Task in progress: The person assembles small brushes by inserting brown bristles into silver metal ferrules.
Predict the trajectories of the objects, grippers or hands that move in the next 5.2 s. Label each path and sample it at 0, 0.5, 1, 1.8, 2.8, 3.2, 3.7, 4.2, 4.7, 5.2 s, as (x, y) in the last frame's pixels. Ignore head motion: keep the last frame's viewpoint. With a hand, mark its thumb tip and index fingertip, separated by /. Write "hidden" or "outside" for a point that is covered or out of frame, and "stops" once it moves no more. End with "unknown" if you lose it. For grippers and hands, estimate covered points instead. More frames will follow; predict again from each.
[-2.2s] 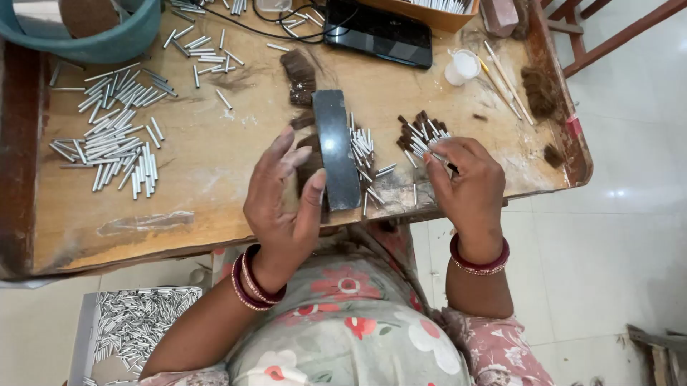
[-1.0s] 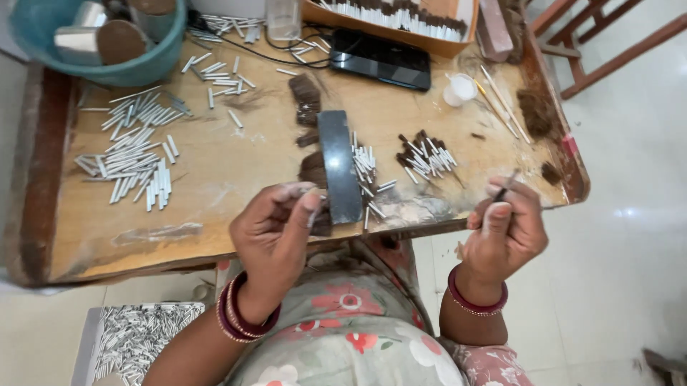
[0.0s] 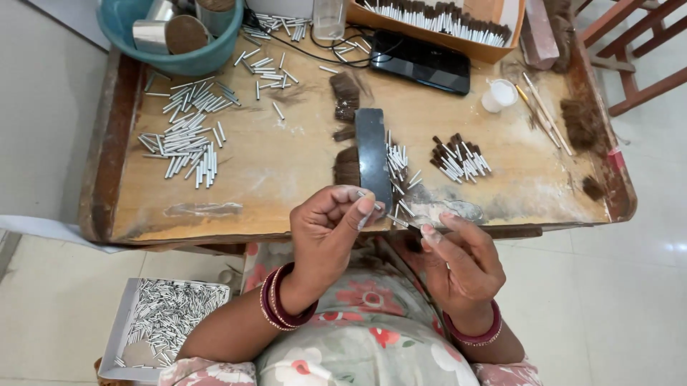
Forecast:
thin black-handled tool with metal tip: (414, 229) (406, 227) (468, 285) (472, 275) (458, 235) (421, 222) (439, 247) (476, 286) (464, 286) (433, 191)
silver ferrule with brown bristles: (378, 210) (373, 206) (411, 244) (418, 234) hidden hidden hidden hidden hidden hidden
silver ferrule with brown bristles: hidden hidden hidden hidden (421, 223) (387, 204) (383, 208) (413, 249) (416, 236) hidden
left hand: (362, 202)/(367, 199) (371, 206)/(370, 212) (400, 243)/(400, 237) (411, 241)/(416, 239) (408, 234)/(412, 221) (375, 199)/(379, 197) (388, 219)/(388, 219) (398, 233)/(401, 236) (415, 248)/(412, 243) (359, 190)/(354, 176)
right hand: (430, 238)/(430, 228) (417, 231)/(416, 226) (419, 253)/(422, 241) (424, 253)/(426, 239) (417, 245)/(433, 224) (425, 227)/(432, 215) (415, 239)/(429, 223) (424, 259)/(427, 250) (420, 262)/(423, 252) (426, 195)/(432, 188)

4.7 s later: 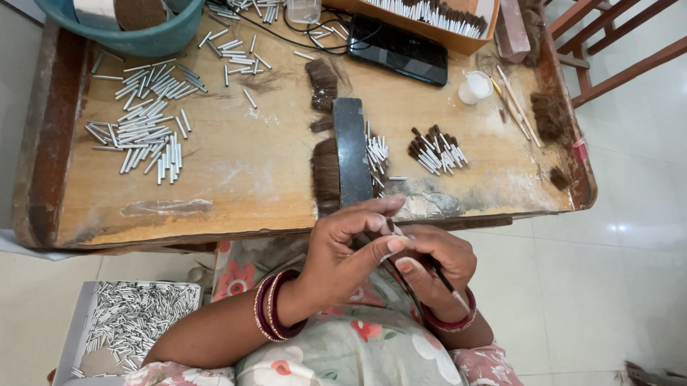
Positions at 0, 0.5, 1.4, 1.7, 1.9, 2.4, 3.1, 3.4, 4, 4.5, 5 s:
thin black-handled tool with metal tip: (442, 279) (409, 185) (396, 221) (396, 223) (396, 225) (412, 239) (401, 228) (397, 227) (449, 283) (440, 288) (453, 204)
silver ferrule with brown bristles: hidden hidden (365, 204) (364, 207) (364, 210) (365, 211) (362, 211) (361, 212) (395, 250) (390, 239) (433, 198)
left hand: (395, 243)/(391, 238) (338, 184)/(332, 169) (353, 199)/(357, 199) (354, 202)/(358, 202) (357, 206)/(360, 208) (356, 208)/(360, 208) (359, 212)/(359, 213) (362, 216)/(363, 218) (381, 245)/(382, 237) (396, 253)/(397, 255) (354, 202)/(341, 167)
right hand: (400, 257)/(402, 246) (402, 189)/(408, 182) (402, 225)/(408, 214) (404, 227)/(409, 218) (404, 229)/(409, 220) (394, 228)/(403, 221) (406, 229)/(411, 221) (400, 230)/(406, 224) (404, 257)/(409, 246) (397, 258)/(406, 248) (434, 191)/(440, 184)

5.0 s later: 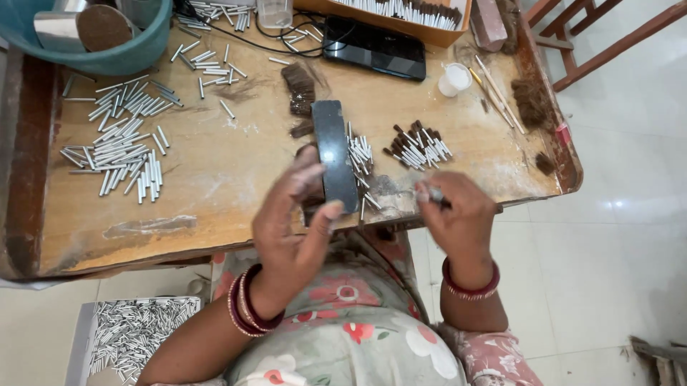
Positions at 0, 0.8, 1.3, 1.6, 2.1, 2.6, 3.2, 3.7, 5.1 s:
thin black-handled tool with metal tip: (439, 198) (378, 131) (445, 142) (405, 249) (389, 224) (379, 224) (433, 277) (424, 280) (426, 223)
silver ferrule with brown bristles: hidden hidden (418, 157) (381, 206) (348, 202) (347, 208) (375, 249) (374, 235) (410, 170)
left hand: (337, 203)/(321, 168) (294, 172)/(280, 155) (304, 175)/(299, 163) (371, 214)/(373, 204) (336, 201)/(338, 201) (349, 211)/(349, 219) (361, 241)/(363, 241) (377, 248)/(384, 247) (369, 224)/(371, 209)
right hand: (420, 186)/(426, 178) (368, 143)/(386, 143) (421, 148)/(425, 151) (379, 215)/(404, 196) (389, 230)/(395, 218) (384, 229)/(390, 221) (386, 257)/(392, 249) (387, 256)/(389, 245) (392, 217)/(401, 208)

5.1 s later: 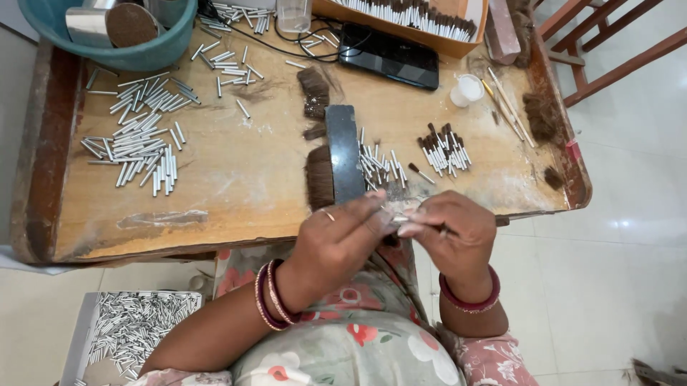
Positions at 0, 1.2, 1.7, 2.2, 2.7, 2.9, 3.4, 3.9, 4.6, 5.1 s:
thin black-handled tool with metal tip: (438, 227) (390, 223) (417, 254) (437, 281) (442, 278) (445, 224) (430, 168) (431, 181) (388, 217) (390, 221)
silver ferrule with brown bristles: (398, 219) (357, 205) (355, 216) (382, 248) (390, 238) (421, 206) hidden hidden hidden hidden
silver ferrule with brown bristles: hidden hidden hidden hidden hidden hidden hidden (400, 179) (358, 201) (355, 203)
left hand: (382, 225)/(385, 210) (351, 206)/(351, 206) (354, 218)/(356, 219) (367, 234)/(370, 238) (393, 249)/(393, 249) (369, 207)/(357, 176) (322, 177)/(314, 164) (341, 186)/(337, 174) (349, 196)/(351, 193) (355, 206)/(356, 204)
right hand: (405, 219)/(414, 210) (393, 229)/(399, 221) (388, 243)/(400, 227) (393, 259)/(398, 248) (399, 260)/(400, 249) (418, 213)/(423, 207) (418, 165)/(426, 162) (410, 180)/(422, 169) (393, 221)/(399, 215) (389, 223)/(399, 215)

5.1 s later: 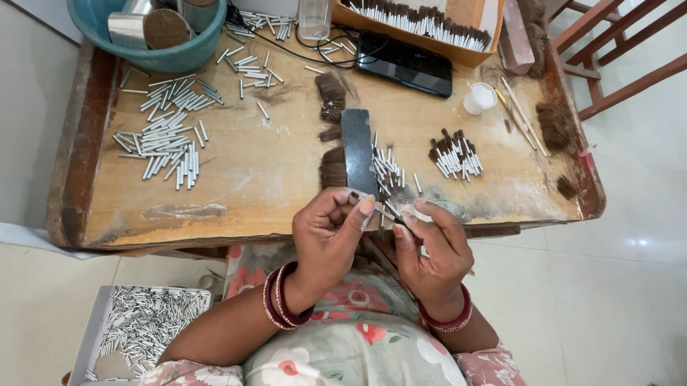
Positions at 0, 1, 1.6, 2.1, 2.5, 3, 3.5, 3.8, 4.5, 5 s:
thin black-handled tool with metal tip: (399, 221) (440, 299) (434, 190) (419, 238) (403, 223) (433, 262) (454, 280) (443, 283) (414, 180) (445, 191)
silver ferrule with brown bristles: (366, 203) (392, 235) hidden hidden hidden hidden hidden hidden hidden hidden
silver ferrule with brown bristles: hidden hidden hidden (395, 212) (373, 204) (392, 230) (395, 246) (391, 235) (411, 197) (425, 169)
left hand: (366, 205)/(366, 204) (397, 250)/(396, 250) (351, 182)/(345, 172) (389, 226)/(393, 218) (365, 205)/(367, 203) (389, 233)/(389, 230) (383, 235)/(389, 235) (395, 247)/(393, 247) (336, 174)/(333, 165) (376, 195)/(376, 186)
right hand: (399, 223)/(409, 215) (403, 261)/(410, 257) (422, 188)/(429, 187) (388, 236)/(426, 201) (407, 224)/(413, 219) (401, 248)/(409, 234) (406, 256)/(410, 250) (403, 259)/(404, 252) (405, 179)/(413, 178) (432, 181)/(450, 167)

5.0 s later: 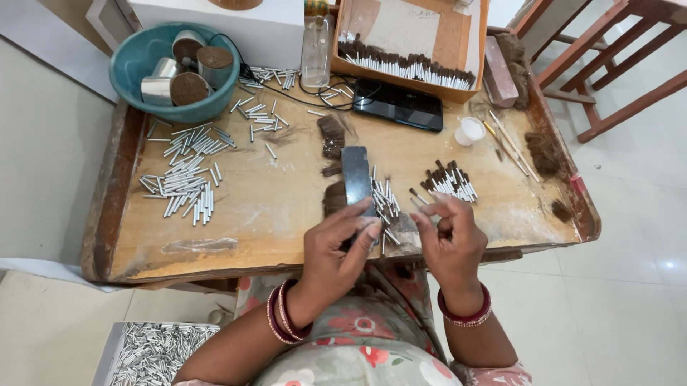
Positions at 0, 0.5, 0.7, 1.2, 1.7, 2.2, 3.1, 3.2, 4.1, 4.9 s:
thin black-handled tool with metal tip: (435, 219) (418, 281) (410, 254) (395, 252) (443, 306) (438, 305) (427, 209) (426, 240) (392, 249) (444, 307)
silver ferrule with brown bristles: hidden (391, 240) (368, 233) (368, 239) (391, 275) (391, 260) hidden hidden hidden hidden
silver ferrule with brown bristles: hidden hidden hidden hidden hidden hidden (398, 208) (388, 224) (369, 236) (392, 263)
left hand: (369, 225)/(369, 216) (386, 251)/(390, 243) (359, 232)/(361, 230) (367, 241)/(367, 245) (379, 265)/(381, 267) (389, 270)/(397, 272) (357, 217)/(354, 207) (379, 230)/(379, 221) (364, 240)/(362, 244) (387, 266)/(389, 269)
right hand: (422, 210)/(437, 196) (394, 255)/(411, 248) (411, 259)/(409, 234) (398, 254)/(402, 249) (400, 282)/(409, 274) (399, 276)/(406, 271) (402, 207)/(413, 193) (399, 225)/(419, 209) (397, 252)/(400, 243) (400, 279)/(408, 272)

